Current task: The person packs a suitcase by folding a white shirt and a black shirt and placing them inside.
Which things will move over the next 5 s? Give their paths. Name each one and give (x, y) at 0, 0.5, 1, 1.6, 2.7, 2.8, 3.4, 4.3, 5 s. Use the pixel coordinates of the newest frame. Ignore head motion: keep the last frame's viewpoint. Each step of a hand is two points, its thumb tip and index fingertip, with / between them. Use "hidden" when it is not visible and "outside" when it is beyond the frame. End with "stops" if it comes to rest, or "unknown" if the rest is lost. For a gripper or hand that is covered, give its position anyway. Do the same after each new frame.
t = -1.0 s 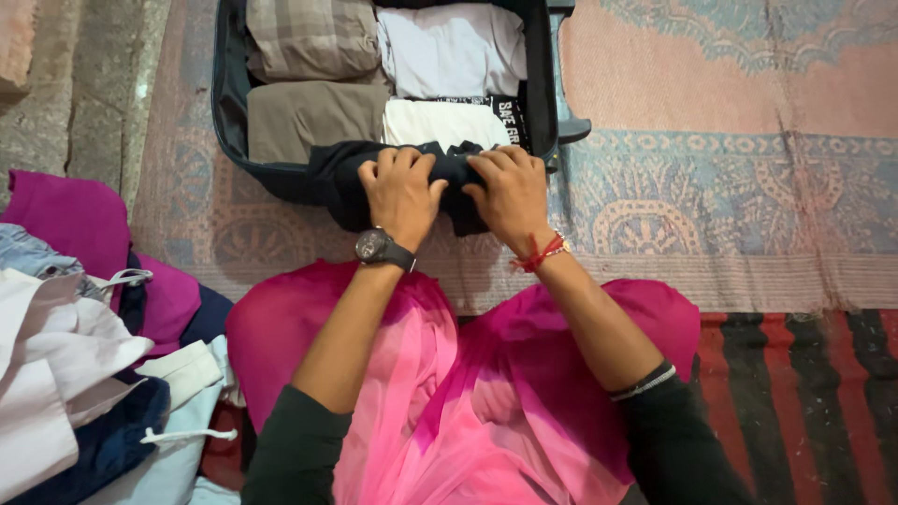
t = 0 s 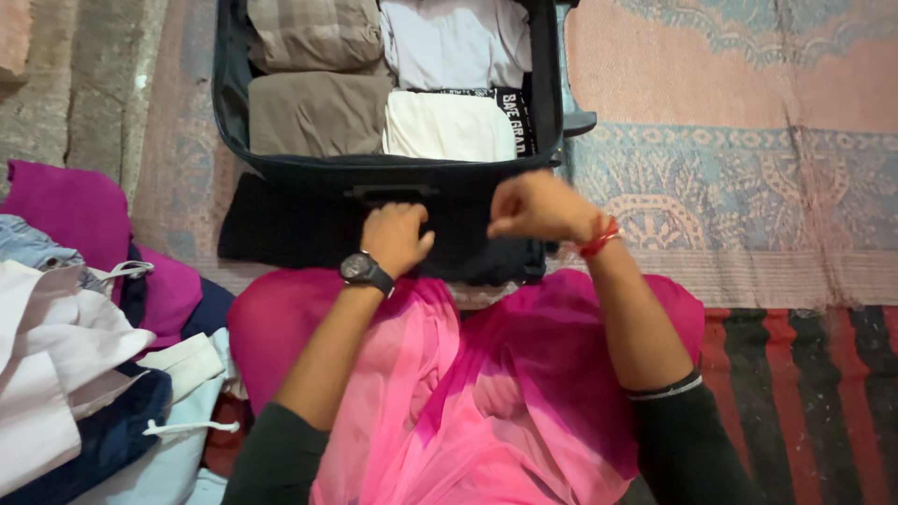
black T-shirt with white print: (400, 236) (415, 234) (449, 221) (462, 195) (478, 203) (478, 199) (443, 171) (432, 195) (436, 196)
left hand: (429, 233)/(420, 223) (406, 239)/(411, 236) (382, 185)/(363, 159) (437, 220)/(400, 149) (406, 195)/(412, 171) (385, 200)/(384, 178) (288, 115)/(259, 88) (376, 138)/(377, 135) (375, 154)/(376, 147)
right hand: (496, 233)/(502, 214) (488, 247)/(484, 240) (542, 113)/(507, 131) (555, 122)/(523, 125) (612, 124)/(578, 110) (655, 101)/(602, 92) (639, 86)/(608, 74) (540, 150)/(581, 90) (499, 176)/(497, 166)

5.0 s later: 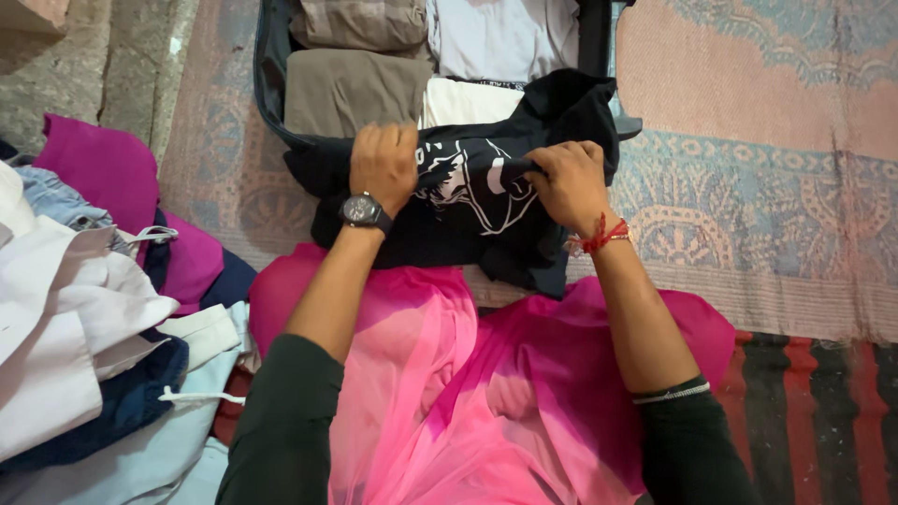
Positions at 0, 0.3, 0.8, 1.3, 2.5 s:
black T-shirt with white print: (463, 191) (457, 187) (446, 192) (438, 170) (429, 158)
left hand: (407, 144)/(409, 136) (388, 191)/(373, 144) (310, 198)/(293, 180) (319, 100)/(303, 100) (262, 157)/(224, 152)
right hand: (528, 176)/(527, 166) (529, 173)/(529, 165) (526, 176)/(527, 168) (530, 167)/(541, 157) (472, 276)/(460, 242)

